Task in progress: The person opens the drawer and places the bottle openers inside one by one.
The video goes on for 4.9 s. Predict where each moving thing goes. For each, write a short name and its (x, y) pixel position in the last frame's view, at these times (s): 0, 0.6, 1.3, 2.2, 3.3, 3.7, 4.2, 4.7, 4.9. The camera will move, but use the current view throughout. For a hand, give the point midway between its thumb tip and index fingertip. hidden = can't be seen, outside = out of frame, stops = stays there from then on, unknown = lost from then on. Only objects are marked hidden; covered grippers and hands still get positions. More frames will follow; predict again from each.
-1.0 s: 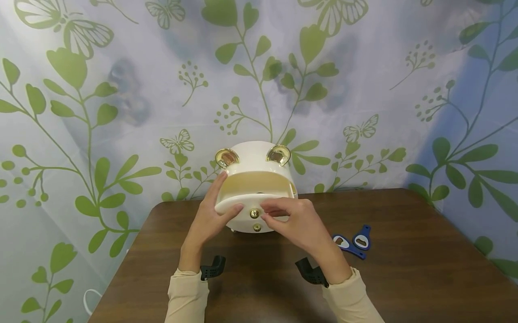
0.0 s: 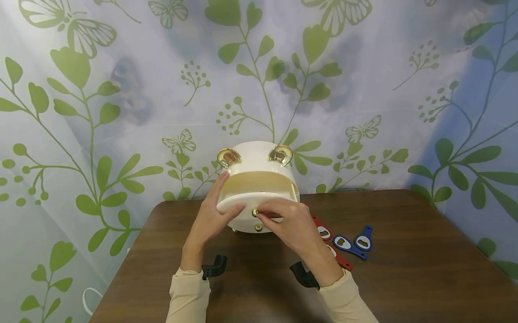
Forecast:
white arched drawer with gold knob: (255, 211) (255, 206) (254, 201) (254, 190) stops
right hand: (260, 216) (259, 211) (258, 205) (258, 193) (262, 197) (264, 211) stops

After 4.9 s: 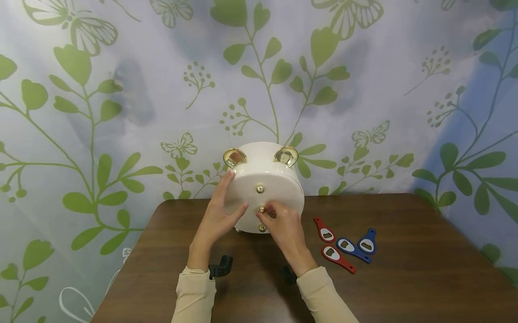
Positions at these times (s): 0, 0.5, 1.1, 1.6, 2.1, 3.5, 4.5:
white rectangular drawer with gold knob: (261, 208) (261, 208) (261, 210) (261, 215) (262, 218) stops
right hand: (264, 214) (265, 213) (265, 216) (265, 221) (265, 228) (269, 231) (311, 202)

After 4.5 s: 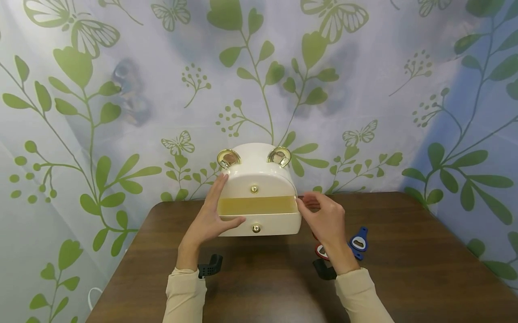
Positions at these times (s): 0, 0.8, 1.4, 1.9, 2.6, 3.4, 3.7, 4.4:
red bottle opener: (318, 230) (318, 230) (315, 227) (316, 228) (316, 228) (314, 209) (313, 200) (305, 189)
right hand: (304, 200) (318, 212) (321, 230) (322, 237) (322, 236) (320, 213) (319, 204) (310, 195)

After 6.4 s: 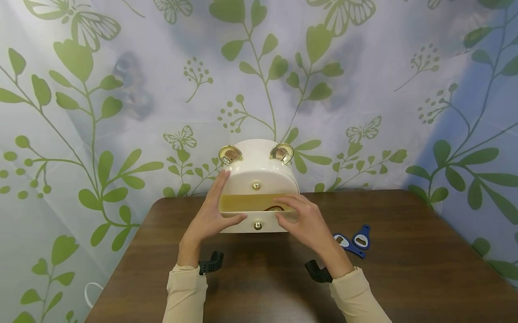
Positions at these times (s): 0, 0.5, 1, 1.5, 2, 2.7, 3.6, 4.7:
right hand: (278, 209) (289, 203) (299, 200) (307, 201) (317, 206) (326, 225) (324, 243) (325, 251)

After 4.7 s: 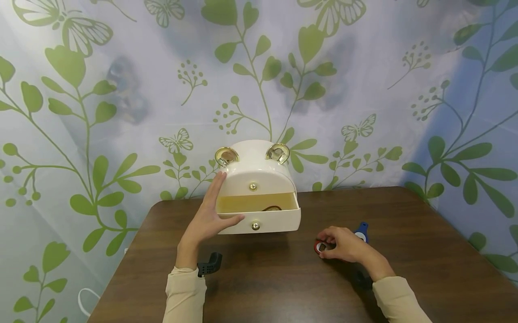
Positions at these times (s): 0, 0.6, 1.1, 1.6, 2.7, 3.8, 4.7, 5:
red bottle opener: (324, 249) (325, 249) (322, 247) (320, 236) (320, 216) (302, 202) (290, 198) (285, 197)
right hand: (323, 250) (325, 252) (324, 248) (319, 237) (318, 216) (300, 201) (289, 197) (285, 196)

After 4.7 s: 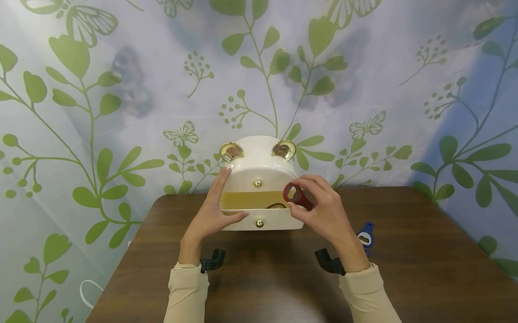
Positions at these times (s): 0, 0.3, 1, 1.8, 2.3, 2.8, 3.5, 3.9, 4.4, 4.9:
red bottle opener: (297, 196) (292, 196) (284, 193) (276, 196) (276, 198) (266, 207) stops
right hand: (295, 196) (291, 194) (283, 191) (274, 195) (275, 198) (277, 198) (274, 201) (268, 207) (267, 213) (264, 220)

